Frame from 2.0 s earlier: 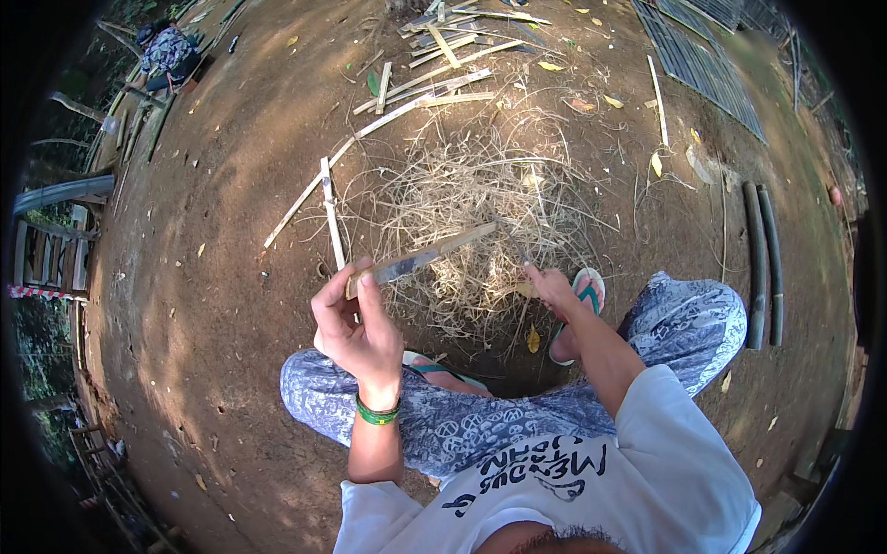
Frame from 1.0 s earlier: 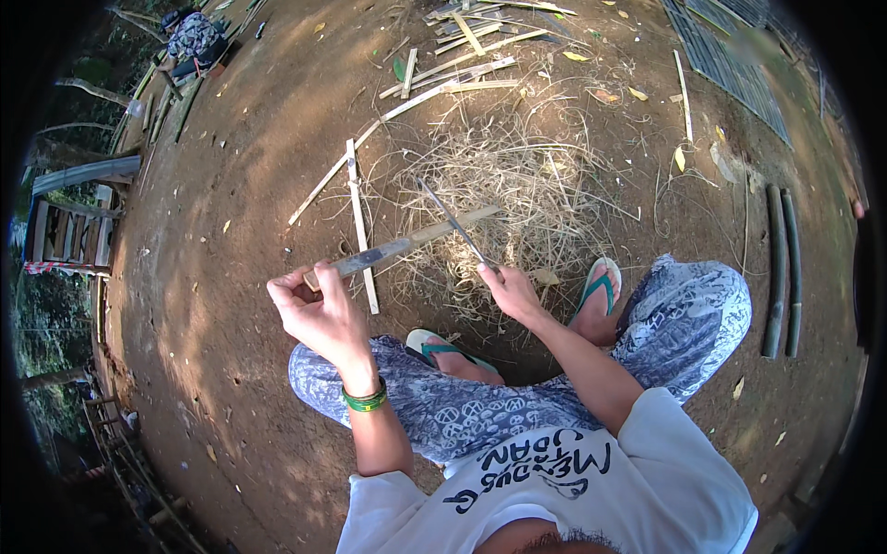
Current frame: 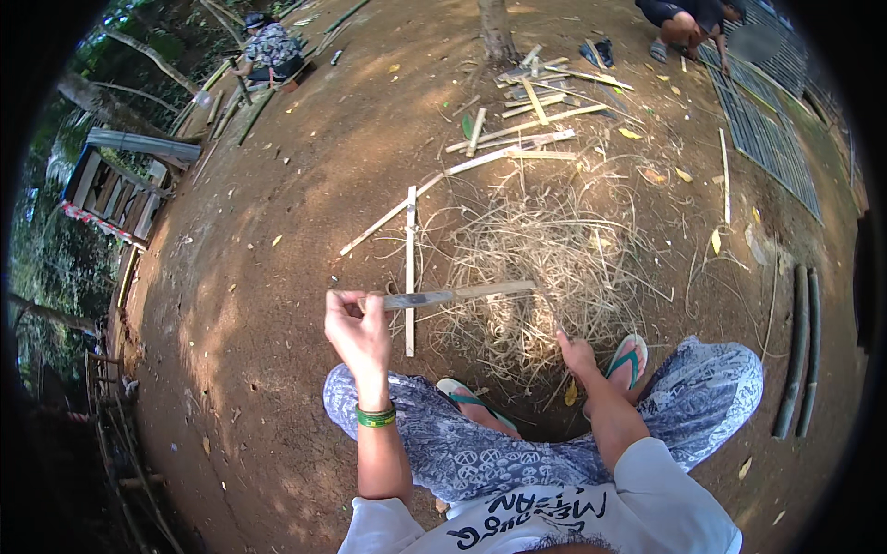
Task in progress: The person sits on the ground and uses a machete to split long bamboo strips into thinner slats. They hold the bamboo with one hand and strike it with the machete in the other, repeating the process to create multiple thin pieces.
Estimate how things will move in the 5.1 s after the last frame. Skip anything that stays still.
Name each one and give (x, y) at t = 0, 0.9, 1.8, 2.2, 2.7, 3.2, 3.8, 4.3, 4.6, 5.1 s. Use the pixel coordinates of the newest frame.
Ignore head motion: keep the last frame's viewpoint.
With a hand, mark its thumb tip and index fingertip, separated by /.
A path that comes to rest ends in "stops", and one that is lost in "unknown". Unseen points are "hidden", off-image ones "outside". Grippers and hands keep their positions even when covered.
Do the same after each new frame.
machete with reddish handle: (549, 310) (524, 186) (513, 106) (496, 236) (521, 185) (528, 218) (518, 228) (522, 259) (525, 254) (558, 168)
bamboo strip with dark patch: (450, 294) (386, 215) (520, 199) (517, 185) (530, 208) (517, 228) (506, 254) (500, 255) (501, 258) (513, 285)
left hand: (359, 302)/(353, 309) (344, 346)/(339, 350) (512, 241)/(523, 228) (517, 238)/(530, 227) (524, 271)/(532, 245) (504, 315)/(513, 285) (492, 354)/(502, 324) (483, 364)/(498, 340) (481, 373)/(495, 353) (482, 397)/(498, 379)
right hand: (549, 330)/(559, 350) (507, 230)/(507, 244) (552, 193)/(565, 184) (566, 245)/(581, 231) (590, 231)/(601, 225) (599, 232)/(603, 216) (593, 238)/(599, 231) (590, 252)/(596, 241) (600, 238)/(604, 230) (624, 196)/(625, 192)

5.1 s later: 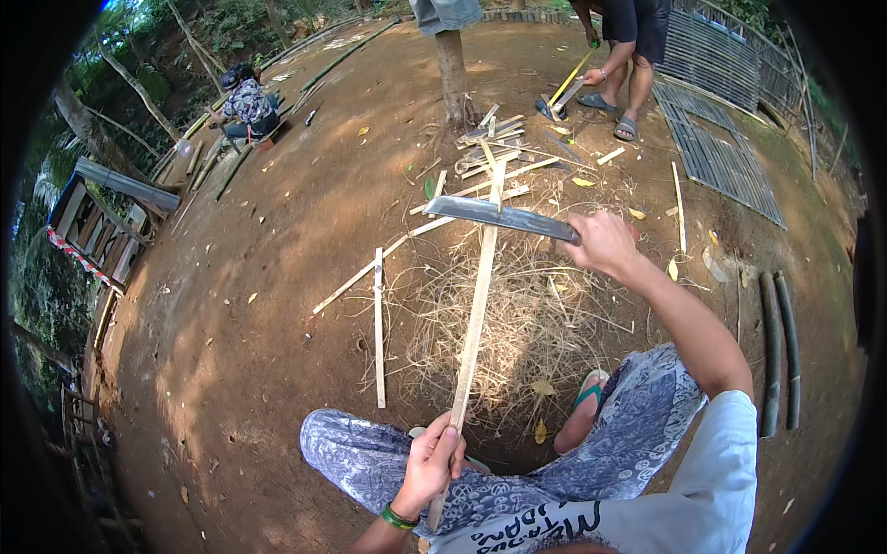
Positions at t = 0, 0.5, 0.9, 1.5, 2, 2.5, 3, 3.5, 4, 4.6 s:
machete with reddish handle: (516, 219) (585, 161) (547, 178) (466, 346) (467, 345) (471, 345) (489, 249) (502, 239) (526, 223) (524, 198)
bamboo strip with dark patch: (475, 325) (482, 324) (464, 324) (467, 299) (472, 287) (465, 289) (472, 308) (481, 315) (481, 325) (460, 307)
left hand: (451, 427)/(465, 412) (446, 448)/(456, 434) (446, 419)/(456, 393) (450, 357)/(474, 335) (463, 350)/(484, 331) (457, 362)/(468, 333) (457, 388)/(467, 356) (458, 406)/(468, 376) (448, 432)/(464, 408) (449, 357)/(472, 332)
right hand: (577, 239)/(578, 236) (611, 213)/(620, 220) (589, 231)/(599, 234) (535, 341)/(540, 326) (542, 335)/(544, 323) (548, 330)/(551, 321) (560, 272)/(565, 270) (567, 273)/(571, 269) (591, 232)/(597, 231) (568, 249)/(586, 252)

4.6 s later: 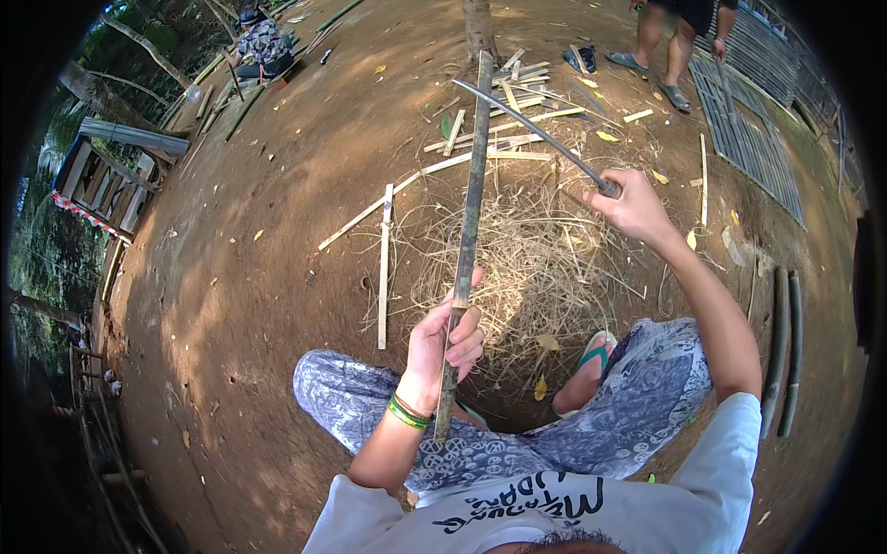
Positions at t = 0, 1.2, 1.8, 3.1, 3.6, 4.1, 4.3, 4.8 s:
machete with reddish handle: (546, 138) (470, 278) (483, 236) (485, 255) (646, 88) (698, 120) (741, 185) (752, 316)
bamboo strip with dark patch: (468, 247) (481, 214) (477, 214) (493, 217) (531, 250) (576, 224) (586, 246) (699, 189)
left hand: (452, 301)/(479, 276) (465, 282)/(477, 249) (461, 299)/(471, 263) (462, 304)/(479, 268) (445, 385)/(472, 358) (459, 328)/(467, 284) (445, 305)/(426, 293) (377, 292)/(358, 305)
right hand: (590, 197)/(609, 204) (556, 259)/(565, 255) (567, 241)/(575, 239) (561, 240)/(572, 236) (641, 148)/(647, 162) (676, 157)/(670, 163) (714, 204)/(708, 206) (743, 291)/(739, 289)

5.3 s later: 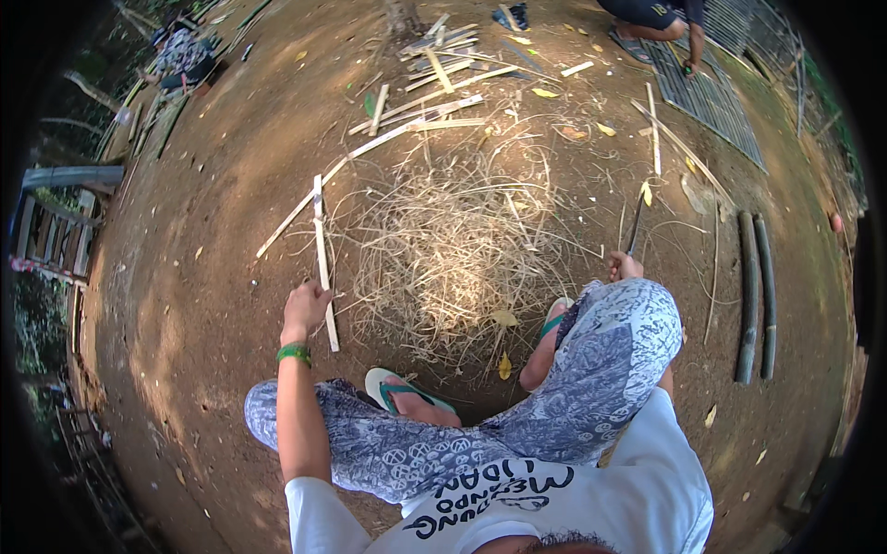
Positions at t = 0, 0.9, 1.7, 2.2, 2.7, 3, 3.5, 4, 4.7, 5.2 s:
machete with reddish handle: (635, 229) hidden (679, 237) (742, 221) (438, 298) (413, 294) (338, 380) (340, 393) (353, 407) (404, 386)
pale bamboo strip: (323, 263) (328, 260) (251, 248) (315, 302) (350, 325) (359, 324) (400, 355) (406, 355) (405, 366) (406, 354)
left hand: (330, 292)/(320, 295) (346, 342)/(336, 343) (211, 281)/(220, 286) (253, 303)/(252, 308) (312, 345)/(291, 337) (328, 344)/(310, 334) (374, 394)/(371, 403) (382, 408)/(382, 416) outside (359, 336)/(347, 241)
right hand: (612, 252)/(611, 259) (578, 343)/(580, 350) (659, 279)/(655, 282) (669, 333)/(653, 313) (464, 411)/(476, 412) (459, 429)/(471, 422) (462, 484)/(476, 435) (466, 484)/(480, 433) (466, 469)/(483, 451) (465, 434)/(484, 426)

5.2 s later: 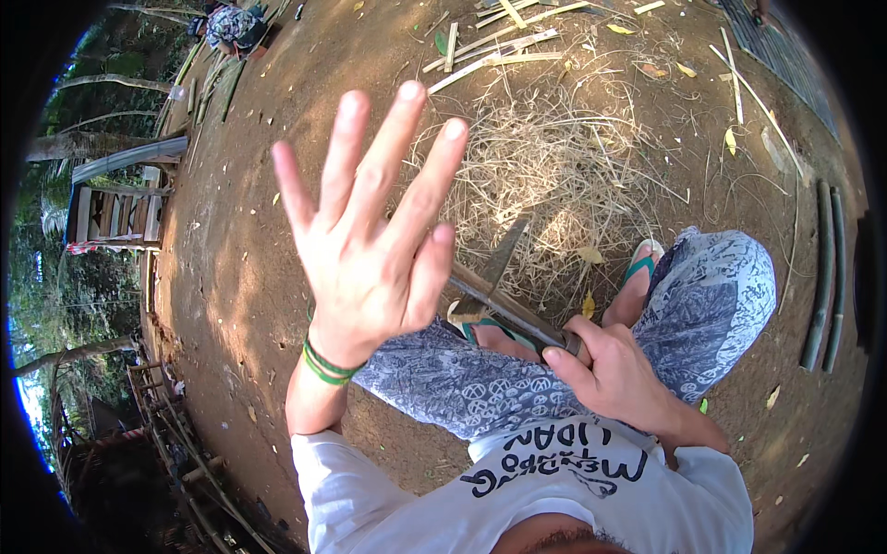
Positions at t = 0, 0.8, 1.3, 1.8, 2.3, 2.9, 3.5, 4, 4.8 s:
machete with reddish handle: (492, 302) (483, 226) (502, 226) (542, 219) (520, 188) (402, 248) (379, 285) (410, 261) (452, 264)
pale bamboo strip: (496, 266) (457, 239) (437, 234) (446, 232) (428, 222) (442, 252) (461, 251) (442, 243) (432, 242)
left hand: (452, 223)/(441, 128) (413, 284)/(403, 280) (381, 272)/(368, 268) (382, 272)/(372, 268) (366, 254)/(353, 243) (410, 296)/(393, 274) (413, 315)/(401, 302) (391, 306)/(382, 291) (388, 301)/(376, 291)
right hand: (550, 359)/(569, 353) (523, 274)/(549, 292) (533, 250)/(554, 272) (561, 240)/(578, 262) (535, 218)/(547, 250) (481, 347)/(497, 341) (465, 349)/(486, 333) (470, 329)/(487, 303) (501, 297)/(522, 302)

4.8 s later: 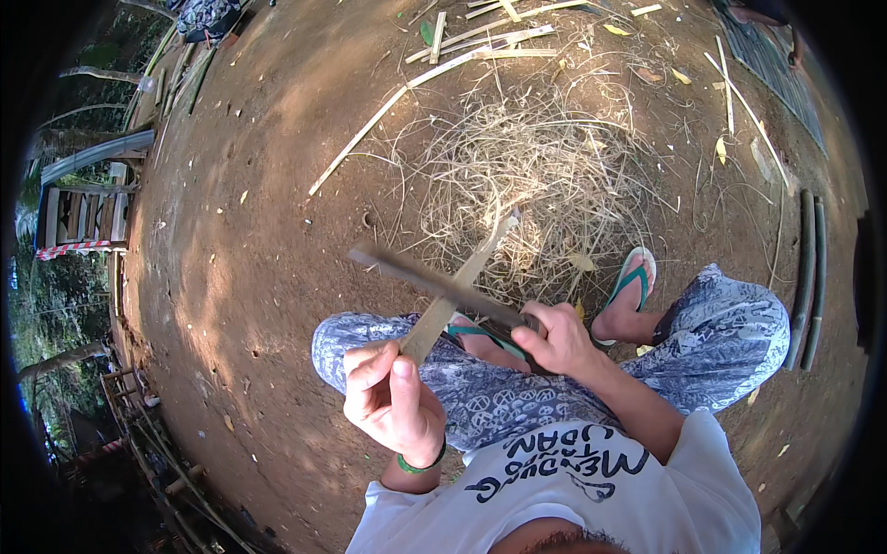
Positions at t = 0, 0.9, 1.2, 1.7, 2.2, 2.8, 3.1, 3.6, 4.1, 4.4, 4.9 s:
machete with reddish handle: (455, 292) (530, 230) (468, 243) (528, 227) (518, 228) (484, 209) (467, 261) (508, 225) (498, 239) (531, 232) (538, 227)
pale bamboo strip: (455, 288) (471, 280) (454, 276) (469, 280) (457, 279) (457, 269) (466, 281) (456, 264) (458, 262) (459, 260) (487, 261)
left hand: (402, 363)/(388, 353) (415, 348)/(413, 337) (390, 341)/(378, 327) (404, 351)/(399, 329) (397, 350)/(391, 329) (383, 310)/(381, 295) (395, 328)/(397, 318) (379, 312)/(382, 301) (379, 310)/(382, 299) (387, 303)/(385, 292) (415, 285)/(421, 268)
right hand: (514, 331)/(531, 331) (544, 261)/(558, 284) (511, 283)/(523, 294) (542, 253)/(557, 277) (552, 244)/(572, 266) (522, 259)/(536, 294) (517, 296)/(529, 309) (529, 262)/(541, 279) (527, 271)/(533, 280) (546, 256)/(558, 281) (538, 254)/(543, 274)

